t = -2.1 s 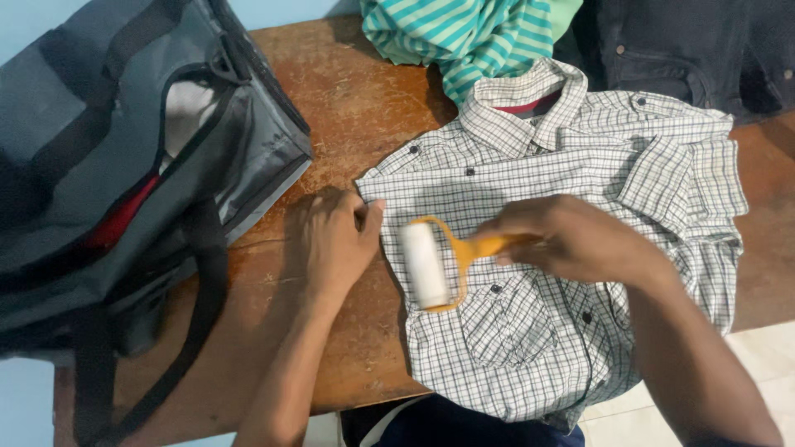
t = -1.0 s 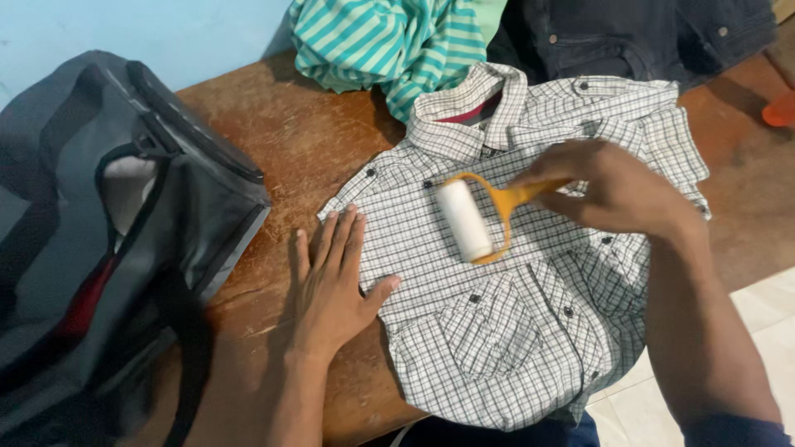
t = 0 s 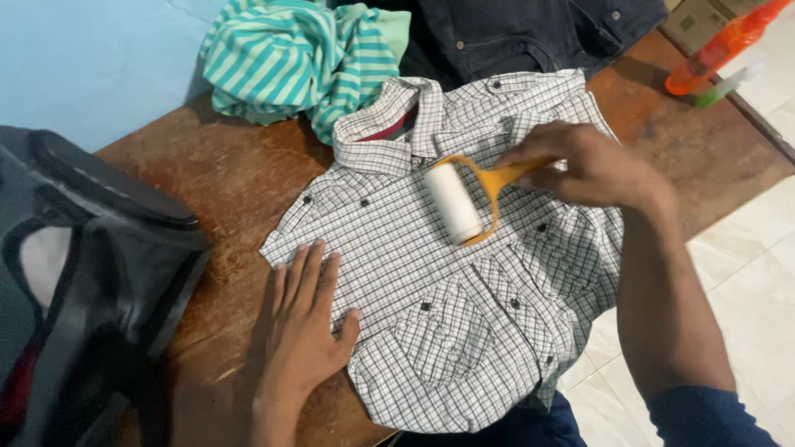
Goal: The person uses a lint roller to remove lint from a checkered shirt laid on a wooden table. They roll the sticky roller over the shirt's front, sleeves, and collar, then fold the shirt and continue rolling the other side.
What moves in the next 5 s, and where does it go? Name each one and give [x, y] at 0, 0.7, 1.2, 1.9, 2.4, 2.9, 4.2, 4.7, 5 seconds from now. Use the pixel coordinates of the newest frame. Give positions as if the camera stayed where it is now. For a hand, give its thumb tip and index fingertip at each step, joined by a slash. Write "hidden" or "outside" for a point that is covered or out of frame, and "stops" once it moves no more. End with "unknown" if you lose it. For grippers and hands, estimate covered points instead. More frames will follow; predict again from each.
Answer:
yellow-handled lint roller: [476, 195] [471, 217] [520, 172] [617, 123] [529, 159] [553, 147] [635, 149] [629, 120] [663, 96]
left hand: [356, 307]/[330, 252] [423, 270]/[403, 220] [456, 263]/[441, 211] [455, 265]/[431, 207] [454, 263]/[431, 209] [455, 261]/[433, 208] [454, 262]/[434, 209] [490, 266]/[488, 217] [474, 270]/[467, 222]
right hand: [521, 180]/[496, 161] [526, 205]/[503, 185] [545, 199]/[562, 173] [651, 162]/[660, 135] [583, 145]/[548, 132] [607, 129]/[582, 120] [685, 142]/[668, 118] [642, 157]/[665, 144] [660, 138]/[679, 122]

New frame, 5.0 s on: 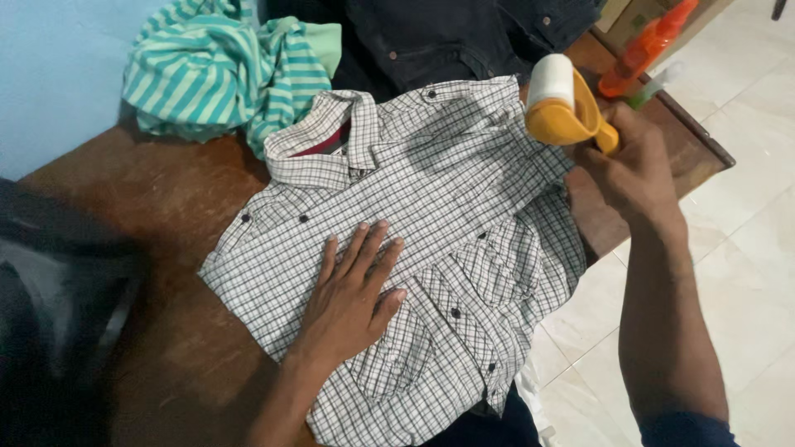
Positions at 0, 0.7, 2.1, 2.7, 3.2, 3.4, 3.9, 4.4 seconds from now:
yellow-handled lint roller: [565, 109] [214, 283] [347, 222] [356, 202] [363, 224] [372, 224] [426, 196] [354, 230]
white checkered shirt: [400, 255] [404, 260] [383, 270] [373, 270] [377, 270] [382, 269] [391, 261] [384, 266]
left hand: [404, 291]/[396, 242] [163, 313]/[187, 285] [226, 312]/[213, 292] [224, 302]/[202, 280] [286, 318]/[271, 291] [296, 328]/[282, 291] [372, 240]/[363, 196] [316, 312]/[296, 265]
right hand: [567, 148]/[582, 133] [272, 290]/[267, 273] [375, 249]/[385, 226] [386, 236]/[393, 219] [382, 254]/[379, 244] [394, 246]/[385, 236] [418, 232]/[423, 230] [407, 231]/[381, 212]

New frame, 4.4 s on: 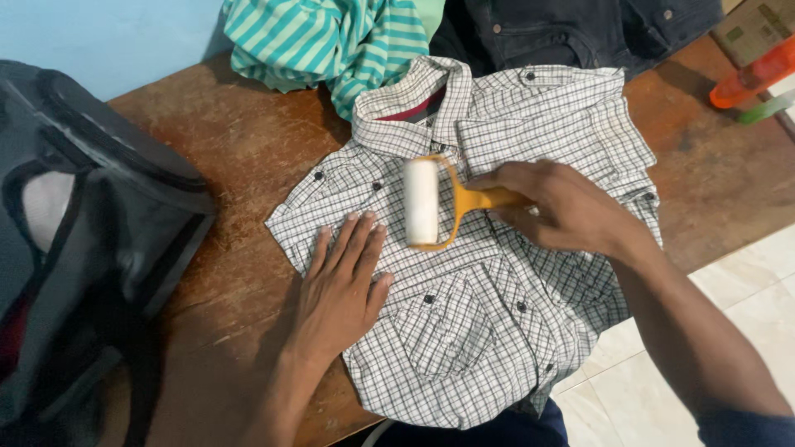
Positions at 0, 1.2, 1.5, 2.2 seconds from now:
yellow-handled lint roller: [447, 201] [481, 189] [445, 228] [475, 226]
left hand: [391, 275]/[379, 225] [385, 276]/[375, 231] [382, 277]/[372, 229] [337, 261]/[322, 221]
right hand: [503, 214]/[480, 189] [533, 179]/[499, 156] [508, 208]/[476, 191] [507, 210]/[491, 193]

